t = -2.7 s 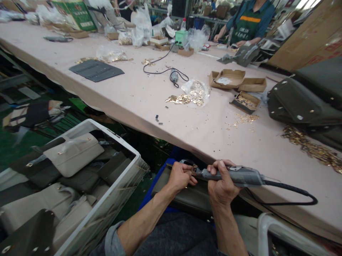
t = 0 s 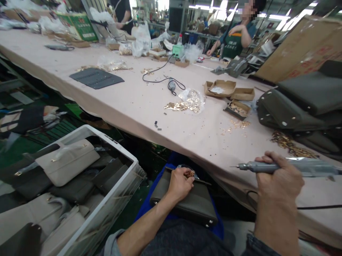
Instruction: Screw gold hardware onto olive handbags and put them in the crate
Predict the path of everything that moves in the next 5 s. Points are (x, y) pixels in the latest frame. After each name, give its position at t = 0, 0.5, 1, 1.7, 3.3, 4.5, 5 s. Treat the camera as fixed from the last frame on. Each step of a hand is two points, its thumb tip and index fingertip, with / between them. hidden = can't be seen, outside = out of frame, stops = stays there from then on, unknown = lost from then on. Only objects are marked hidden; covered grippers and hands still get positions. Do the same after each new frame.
grey electric screwdriver: (291, 168) (267, 158) (268, 162) stops
olive handbag: (186, 198) (189, 199) (189, 198) (193, 200) (200, 206) (226, 231) outside
small gold clasp hardware: (190, 174) (190, 173) (192, 176) (191, 175) (194, 175) (214, 230) outside
left hand: (193, 179)/(195, 176) (193, 176)/(193, 183) (194, 171)/(193, 178) (196, 176)/(193, 177) (191, 170)/(194, 173) (223, 241)/(219, 227) outside
right hand: (269, 154)/(277, 159) (267, 158)/(278, 161) (194, 180)/(193, 180) (210, 184)/(213, 180) (211, 202)/(209, 194) (239, 254)/(241, 238) outside

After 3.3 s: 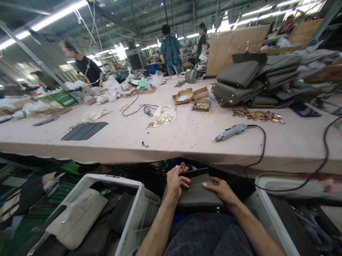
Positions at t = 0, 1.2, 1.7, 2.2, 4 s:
olive handbag: (198, 191) (201, 188) (215, 208) (214, 195) outside
small gold clasp hardware: (183, 169) (180, 184) (164, 221) (192, 185) hidden
left hand: (179, 165)/(184, 166) (185, 187)/(185, 183) (170, 222)/(169, 223) (200, 188)/(202, 187) (209, 171)/(204, 173)
right hand: (204, 183)/(205, 179) (225, 205)/(222, 192) (247, 234)/(232, 225) (238, 210)/(237, 201) outside

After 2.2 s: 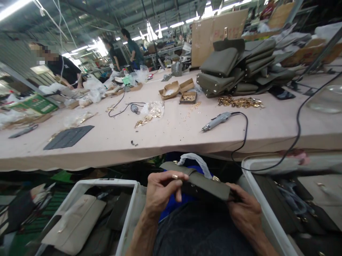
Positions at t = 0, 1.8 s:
olive handbag: (199, 183) outside
left hand: (183, 179)/(185, 178) (199, 161)/(196, 163)
right hand: (224, 193)/(222, 185) outside

